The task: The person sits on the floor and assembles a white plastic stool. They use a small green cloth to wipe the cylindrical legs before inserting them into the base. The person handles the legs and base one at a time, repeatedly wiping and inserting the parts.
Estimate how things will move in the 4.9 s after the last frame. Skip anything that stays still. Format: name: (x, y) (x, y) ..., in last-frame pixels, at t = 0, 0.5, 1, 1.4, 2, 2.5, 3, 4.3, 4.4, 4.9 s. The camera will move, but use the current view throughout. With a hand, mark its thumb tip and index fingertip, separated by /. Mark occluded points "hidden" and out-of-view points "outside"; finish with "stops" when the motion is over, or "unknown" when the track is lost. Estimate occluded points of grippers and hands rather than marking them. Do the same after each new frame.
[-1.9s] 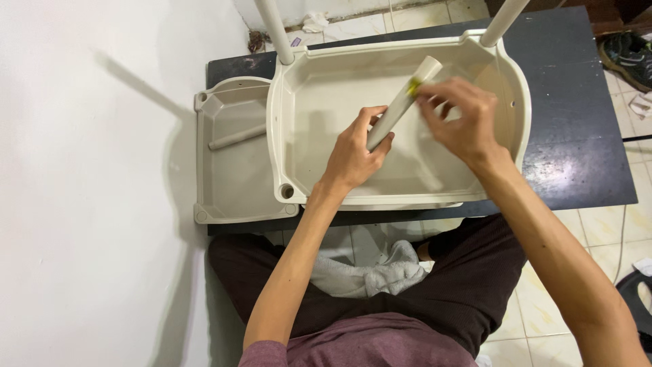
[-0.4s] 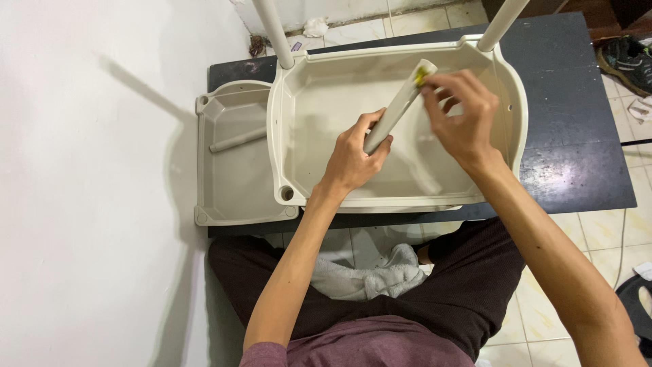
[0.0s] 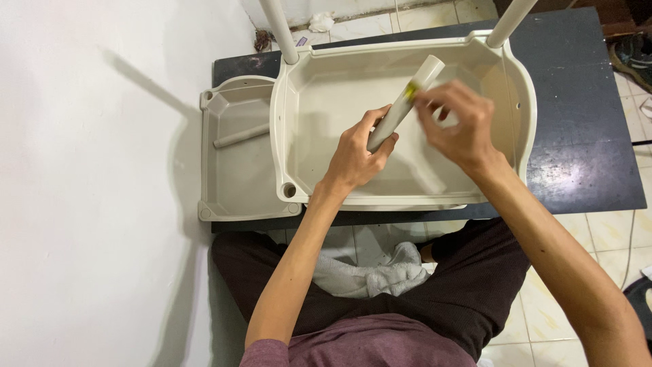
small green cloth: (411, 92) (421, 75) (427, 70) (424, 75) (395, 109) (392, 114) (401, 103) (420, 87) (395, 118) (403, 104)
right hand: (418, 102)/(416, 97) (426, 86)/(425, 78) (429, 82)/(431, 72) (428, 86)/(431, 75) (405, 119)/(402, 110) (403, 123)/(399, 115) (411, 114)/(406, 104) (423, 99)/(422, 90) (408, 128)/(401, 119) (411, 115)/(407, 106)

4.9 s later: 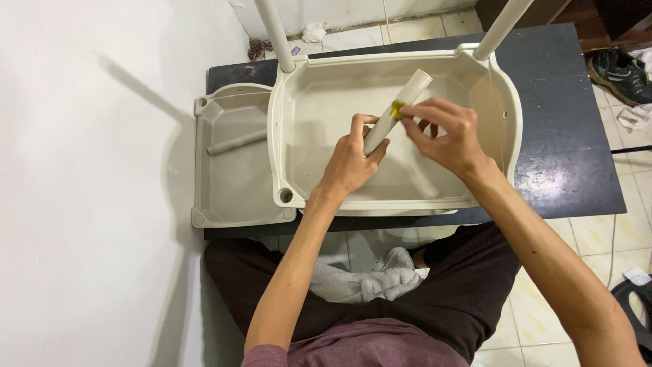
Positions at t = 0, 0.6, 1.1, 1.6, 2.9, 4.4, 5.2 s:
small green cloth: (397, 109) (400, 107) (414, 89) (426, 80) (426, 80) (408, 95) (419, 82)
left hand: (388, 142)/(376, 122) (393, 143)/(386, 116) (394, 141)/(385, 116) (392, 143)/(382, 113) (395, 140)/(386, 110) stops
right hand: (406, 120)/(402, 111) (409, 119)/(403, 110) (420, 100)/(416, 92) (426, 90)/(430, 82) (427, 90)/(429, 83) (415, 105)/(412, 97) (424, 92)/(422, 83)

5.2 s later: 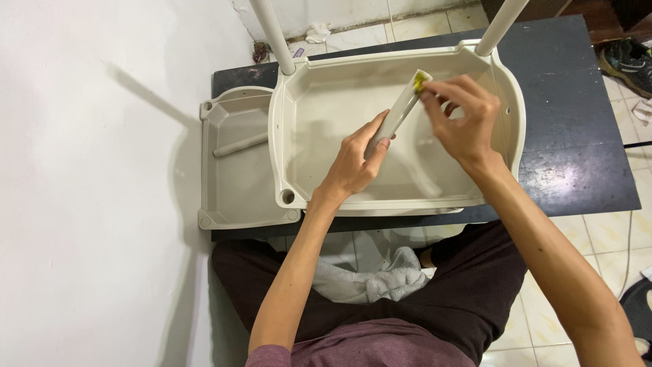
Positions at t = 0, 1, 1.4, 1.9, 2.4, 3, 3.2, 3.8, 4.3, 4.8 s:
white plastic tube leg: (392, 121) (394, 120) (389, 121) (437, 107) (418, 116) (307, 156) (301, 158) (282, 174) (290, 178) (290, 171)
small green cloth: (420, 83) (435, 83) (415, 111) (419, 114) stops
white plastic tray base with upright legs: (396, 129) (396, 129) (396, 129) (396, 129) (407, 141) (414, 142) (417, 139) (412, 137) (414, 134) (408, 133)
left hand: (388, 141)/(388, 108) (388, 144)/(390, 118) (388, 145)/(381, 113) (338, 133)/(333, 116) (298, 135)/(300, 133) (301, 136)/(304, 122) (303, 136)/(311, 125) (302, 166)/(310, 146) (306, 144)/(305, 122) (306, 146)/(295, 118)
right hand: (425, 92)/(423, 83) (439, 85)/(442, 76) (425, 99)/(415, 95) (441, 92)/(444, 89) (416, 100)/(422, 96) (301, 157)/(305, 135) (299, 158)/(303, 134) (281, 185)/(279, 150) (262, 169)/(277, 182) (263, 162)/(272, 176)

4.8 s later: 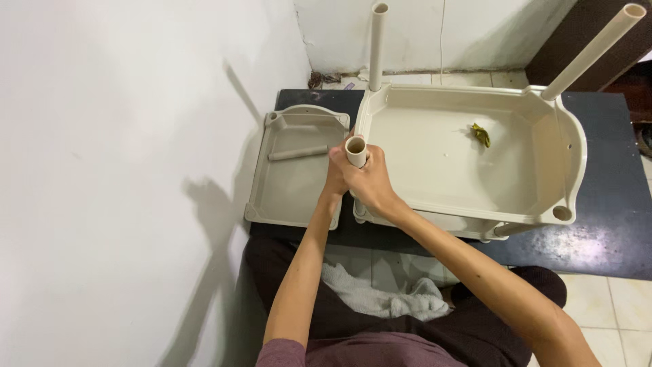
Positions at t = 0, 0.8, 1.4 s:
left hand: (366, 149)/(360, 123) (372, 155)/(364, 127) (371, 149)/(369, 138)

